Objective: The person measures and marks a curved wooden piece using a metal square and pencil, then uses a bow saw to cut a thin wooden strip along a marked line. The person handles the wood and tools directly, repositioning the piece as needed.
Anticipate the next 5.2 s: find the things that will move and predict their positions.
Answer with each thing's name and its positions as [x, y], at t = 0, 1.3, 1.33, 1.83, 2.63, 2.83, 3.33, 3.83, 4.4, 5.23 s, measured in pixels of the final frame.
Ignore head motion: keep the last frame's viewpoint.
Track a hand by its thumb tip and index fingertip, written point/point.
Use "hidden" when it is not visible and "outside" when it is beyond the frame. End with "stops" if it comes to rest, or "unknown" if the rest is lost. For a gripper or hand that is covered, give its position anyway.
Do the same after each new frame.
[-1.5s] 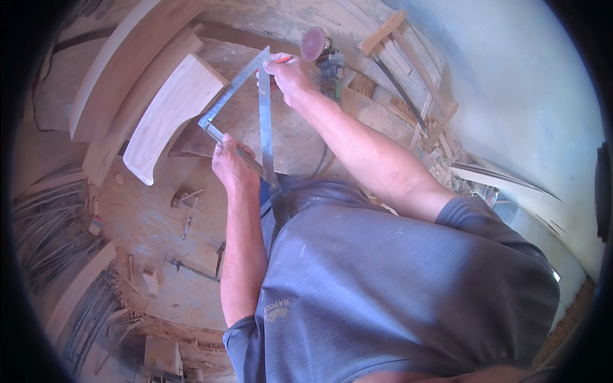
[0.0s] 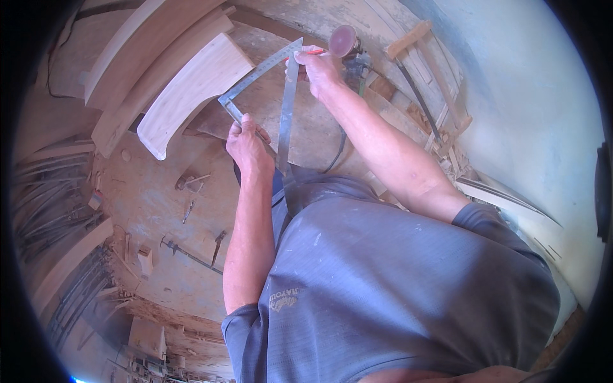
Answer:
metal triangular square: [267, 103] [266, 102] [266, 103] [266, 102] [192, 163] [173, 160] [167, 144] [177, 129] [193, 99] [195, 95]
red pencil: [312, 52] [313, 52] [312, 52] [313, 52] [288, 91] [287, 112] [289, 78] [293, 90] [302, 131] [274, 129]
left hand: [245, 114]/[253, 124] [246, 115]/[252, 121] [246, 115]/[252, 122] [246, 115]/[252, 122] [168, 170]/[168, 166] [147, 157]/[147, 152] [151, 155]/[147, 140] [146, 107]/[145, 103] [169, 80]/[167, 74] [170, 78]/[171, 73]
right hand: [295, 53]/[292, 54] [296, 53]/[293, 53] [296, 53]/[292, 53] [296, 54]/[292, 52] [279, 91]/[279, 91] [283, 110]/[282, 112] [272, 85]/[277, 77] [284, 88]/[283, 81] [297, 131]/[294, 123] [270, 130]/[265, 124]

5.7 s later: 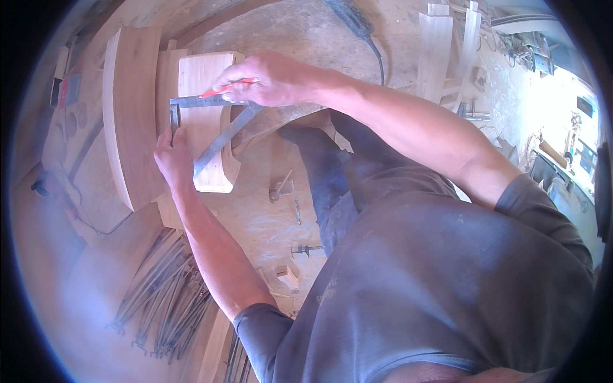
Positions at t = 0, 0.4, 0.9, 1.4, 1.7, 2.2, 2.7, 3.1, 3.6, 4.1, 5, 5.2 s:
metal triangular square: [208, 123] [208, 119] [216, 171] [232, 139] [249, 149] [251, 193] [257, 146] [260, 144] [223, 175] [242, 128] [257, 144] [257, 142]
red pencil: [228, 88] [259, 90] [233, 42] [256, 26] [271, 17] [255, 25] [237, 37] [219, 50] [287, 63] [288, 81] [315, 75] [291, 84]
thick curved wooden piece with slots: [206, 122] [206, 122] [209, 118] [255, 97] [269, 96] [247, 115] [230, 112] [218, 110] stops
left hand: [180, 130]/[177, 127] [180, 130]/[178, 126] [192, 186]/[196, 182] [216, 163]/[227, 162] [234, 168]/[241, 170] [236, 205]/[242, 207] [211, 165]/[219, 173] [216, 158]/[219, 159] [186, 198]/[199, 197] [199, 148]/[203, 144] [212, 159]/[210, 152] [211, 156]/[210, 150]
right hand: [227, 96]/[218, 89] [255, 99]/[247, 95] [227, 53]/[219, 41] [255, 33]/[257, 28] [265, 28]/[266, 25] [207, 41]/[222, 20] [176, 65]/[176, 47] [199, 68]/[200, 57] [278, 75]/[274, 72] [284, 95]/[278, 88] [306, 83]/[301, 78] [286, 96]/[280, 92]

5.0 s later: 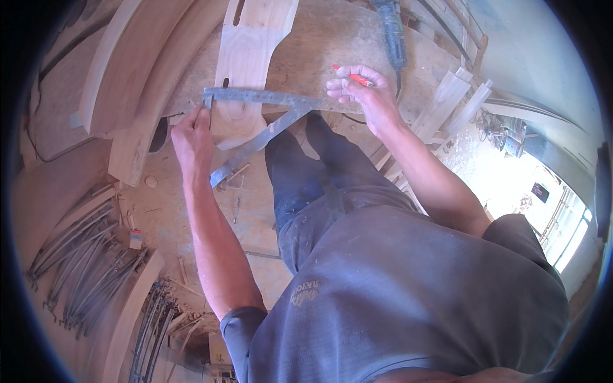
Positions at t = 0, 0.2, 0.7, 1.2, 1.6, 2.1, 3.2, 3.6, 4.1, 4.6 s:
metal triangular square: [245, 120] [246, 118] [244, 152] [274, 167] [229, 160] [278, 130] [122, 80] [83, 73] [70, 80] [70, 80]
red pencil: [353, 77] [343, 72] [282, 66] [227, 46] outside [337, 2] hidden hidden hidden hidden
thick curved wooden piece with slots: [246, 60] [246, 60] [246, 60] [246, 60] [247, 72] [291, 67] [311, 28] [330, 47] [356, 66] [355, 62]
left hand: [203, 112]/[201, 104] [203, 108]/[203, 102] [197, 143]/[199, 137] [220, 168]/[235, 166] [197, 163]/[218, 145] [235, 144]/[246, 133] [248, 7]/[229, 4] [53, 75]/[60, 75] [48, 90]/[39, 103] [40, 97]/[35, 109]
right hand: [343, 79]/[338, 73] [332, 79]/[326, 73] [269, 68]/[264, 67] [217, 57]/[218, 67] [221, 2]/outside [325, 6]/[318, 4] [367, 49]/[368, 47] [391, 61]/[391, 62] [411, 77]/[412, 78] [405, 73]/[409, 76]

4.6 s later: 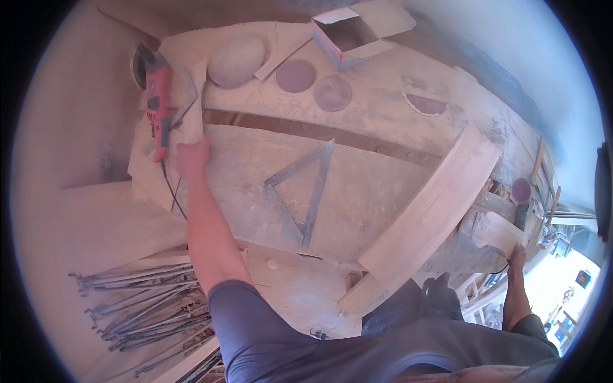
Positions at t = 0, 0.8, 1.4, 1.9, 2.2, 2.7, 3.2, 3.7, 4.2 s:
thick curved wooden piece with slots: [493, 235] [507, 240] [503, 254] stops
curved wooden template board: [193, 107] [499, 235] [509, 240] [506, 241] stops
left hand: [205, 140]/[188, 146] [453, 248]/[470, 210] [474, 231]/[493, 196] [476, 232]/[491, 197] [473, 234]/[490, 198] [467, 233]/[479, 194] [469, 238]/[479, 200] stops
right hand: [517, 244]/[517, 242] [508, 241]/[509, 239] [512, 252]/[516, 248] [512, 252]/[514, 247] [511, 252]/[515, 247] [508, 256]/[513, 250] stops

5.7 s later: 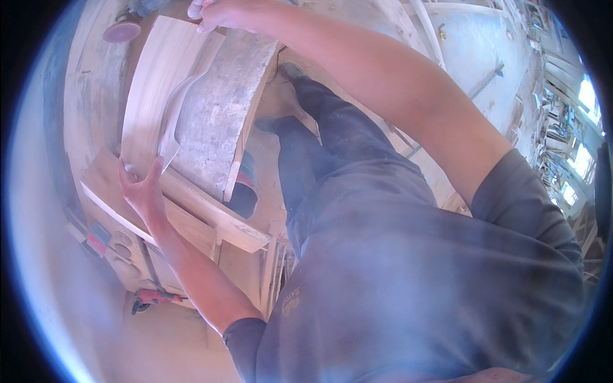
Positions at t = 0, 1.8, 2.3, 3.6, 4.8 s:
red pencil: [205, 4] hidden outside [206, 125] [199, 128]
curved wooden template board: [163, 84] [163, 89] [162, 92] [159, 92] [161, 99]
left hand: [159, 158]/[125, 156] [159, 150]/[122, 152] [163, 149]/[131, 147] [164, 151]/[142, 145] [164, 151]/[131, 147]
right hand: [196, 24]/[196, 18] [218, 13]/[212, 3] [216, 12]/[211, 3] [198, 143]/[197, 132] [193, 140]/[187, 140]

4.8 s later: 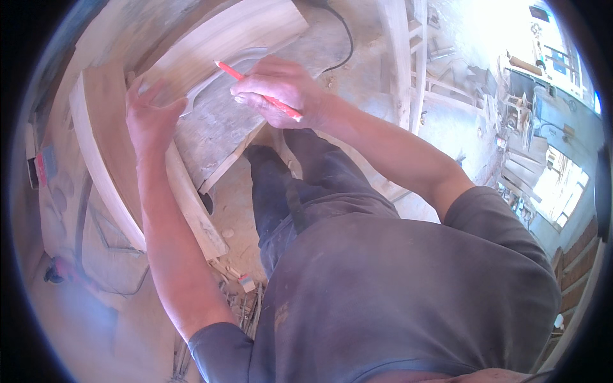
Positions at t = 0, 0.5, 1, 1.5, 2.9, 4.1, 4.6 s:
red pencil: [259, 91] [327, 49] [294, 12] [327, 22] outside hidden [370, 15]
curved wooden template board: [213, 53] [220, 46] [214, 42] [218, 42] [226, 52] [228, 65] [221, 79]
thin wooden strip: hidden hidden hidden hidden outside hidden [407, 41]
left hand: [181, 102]/[150, 78] [177, 102]/[157, 82] [175, 102]/[152, 84] [172, 108]/[141, 82] [191, 115]/[161, 82] [181, 130]/[156, 95] [175, 132]/[148, 100]
right hand: [244, 98]/[241, 94] [312, 46]/[301, 39] [276, 15]/[275, 16] [304, 21]/[301, 13] outside unknown

